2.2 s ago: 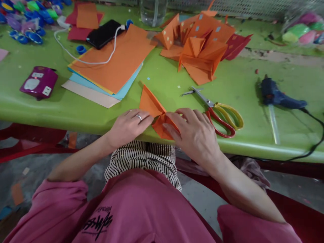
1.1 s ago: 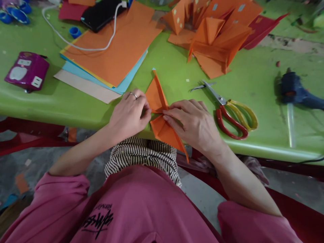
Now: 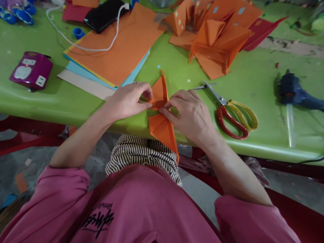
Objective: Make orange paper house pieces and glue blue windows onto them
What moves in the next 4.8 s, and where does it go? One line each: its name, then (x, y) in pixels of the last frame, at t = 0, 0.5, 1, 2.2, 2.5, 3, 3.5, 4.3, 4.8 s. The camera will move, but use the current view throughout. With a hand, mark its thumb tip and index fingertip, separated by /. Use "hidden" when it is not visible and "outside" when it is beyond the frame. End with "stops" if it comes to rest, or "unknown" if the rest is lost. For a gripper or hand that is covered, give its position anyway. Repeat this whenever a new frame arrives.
left hand: (148, 103)/(148, 100) (148, 101)/(149, 99) (149, 108)/(150, 104) (149, 102)/(147, 103) (147, 100)/(146, 100) (149, 102)/(149, 102) (145, 107)/(156, 106) (147, 109)/(157, 104) (146, 109)/(158, 104)
right hand: (163, 108)/(164, 111) (160, 107)/(158, 107) (159, 107)/(159, 107) (158, 105)/(159, 109) (161, 105)/(162, 109) (161, 105)/(163, 108) (160, 104)/(164, 109) (177, 106)/(167, 107) (177, 109)/(165, 105)

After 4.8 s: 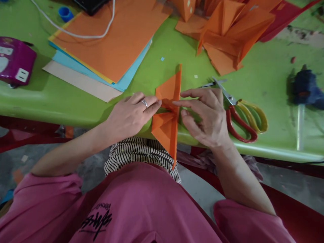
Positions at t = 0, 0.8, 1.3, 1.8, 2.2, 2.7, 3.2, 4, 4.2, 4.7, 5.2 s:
left hand: (147, 109)/(160, 102) (147, 109)/(159, 102) (148, 109)/(159, 102) (152, 105)/(155, 107) (153, 105)/(159, 103) (156, 110)/(165, 105) (158, 104)/(161, 104) (170, 103)/(167, 104) (170, 102)/(166, 104) (168, 103)/(167, 104) (167, 104)/(166, 105)
right hand: (182, 110)/(168, 105) (174, 119)/(168, 115) (171, 128)/(168, 115) (176, 130)/(166, 114) (176, 128)/(165, 112) (179, 122)/(169, 109) (178, 112)/(173, 105) (181, 111)/(171, 109) (183, 111)/(175, 107) (180, 111)/(170, 109) (178, 114)/(170, 110)

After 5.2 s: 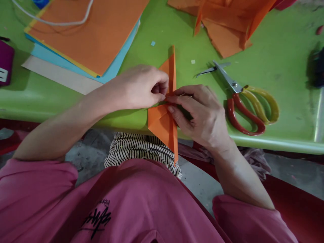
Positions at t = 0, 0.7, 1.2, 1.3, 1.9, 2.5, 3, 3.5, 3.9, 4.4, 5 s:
folded orange paper piece: (166, 106) (165, 105) (164, 103) (164, 103) (165, 102) (163, 104) (161, 103) (163, 113) (162, 112) (163, 112) hidden
left hand: (160, 96)/(160, 97) (159, 93)/(165, 92) (159, 76)/(160, 77) (157, 80)/(160, 80) (149, 104)/(159, 96) (139, 100)/(154, 96) (133, 98)/(154, 94) (143, 115)/(156, 102) (150, 127)/(158, 110) (156, 128)/(163, 115) (110, 11)/(130, 44)
right hand: (172, 106)/(163, 103) (169, 108)/(162, 103) (168, 108)/(163, 103) (167, 109)/(163, 102) (168, 108)/(164, 103) (168, 107)/(161, 103) (175, 103)/(164, 99) (175, 132)/(176, 118) (170, 130)/(169, 119) (165, 134)/(169, 116) (196, 125)/(208, 86)

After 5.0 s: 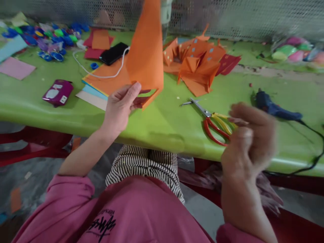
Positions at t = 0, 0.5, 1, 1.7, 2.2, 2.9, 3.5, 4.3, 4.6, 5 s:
folded orange paper piece: (147, 71) (165, 95) (161, 103) (162, 105) (160, 117) (158, 114) (159, 115) stops
left hand: (140, 83)/(144, 91) (157, 97)/(158, 101) (159, 107)/(158, 112) (143, 102)/(148, 102) (155, 127)/(158, 116) (153, 123)/(154, 122) (154, 126)/(155, 121) (155, 127)/(157, 123) (155, 118)/(158, 116) (157, 119)/(160, 110)
right hand: (179, 132)/(183, 111) (171, 93)/(172, 101) (163, 100)/(175, 111) (168, 101)/(182, 111) (161, 110)/(163, 108) (162, 124)/(162, 122) (165, 121)/(165, 124) (160, 129)/(160, 122) (164, 122)/(161, 121) (164, 120)/(163, 111)

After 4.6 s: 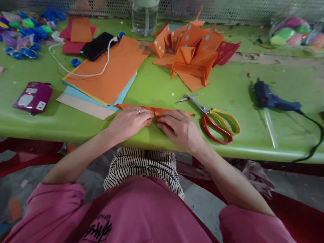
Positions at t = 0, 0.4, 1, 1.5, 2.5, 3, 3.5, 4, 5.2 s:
folded orange paper piece: (154, 113) (155, 114) (157, 115) (165, 106) (158, 108) (160, 110) (160, 109) (161, 105) (165, 102)
left hand: (149, 120)/(152, 116) (150, 119)/(154, 110) (151, 121)/(156, 110) (140, 143)/(121, 75) (162, 121)/(155, 119) (163, 123)/(155, 121) (159, 117)/(153, 116) (164, 114)/(158, 113) (174, 110)/(164, 110)
right hand: (158, 123)/(155, 122) (158, 121)/(157, 111) (154, 127)/(158, 115) (188, 99)/(188, 117) (163, 118)/(158, 118) (161, 120)/(156, 117) (161, 121)/(156, 114) (168, 114)/(167, 118) (172, 111)/(173, 117)

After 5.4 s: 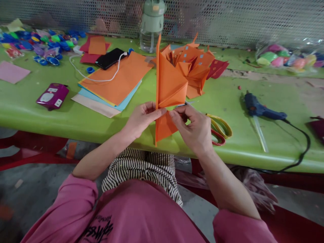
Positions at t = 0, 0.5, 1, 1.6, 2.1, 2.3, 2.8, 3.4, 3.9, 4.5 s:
folded orange paper piece: (166, 103) (168, 104) (166, 105) (164, 103) (163, 105) (162, 105) (161, 104) (164, 101) (156, 103) (149, 123)
left hand: (172, 109)/(163, 111) (165, 103)/(163, 110) (165, 108)/(160, 111) (164, 111)/(161, 108) (166, 115)/(165, 112) (167, 116)/(165, 114) (169, 109)/(167, 111) (169, 116)/(166, 108) (150, 96)/(159, 101) (142, 121)/(146, 104)
right hand: (172, 112)/(172, 117) (173, 111)/(173, 117) (170, 112)/(171, 118) (171, 112)/(171, 119) (168, 116)/(162, 113) (167, 116)/(161, 115) (166, 115)/(166, 112) (172, 109)/(175, 117) (172, 119)/(166, 118) (164, 123)/(160, 123)

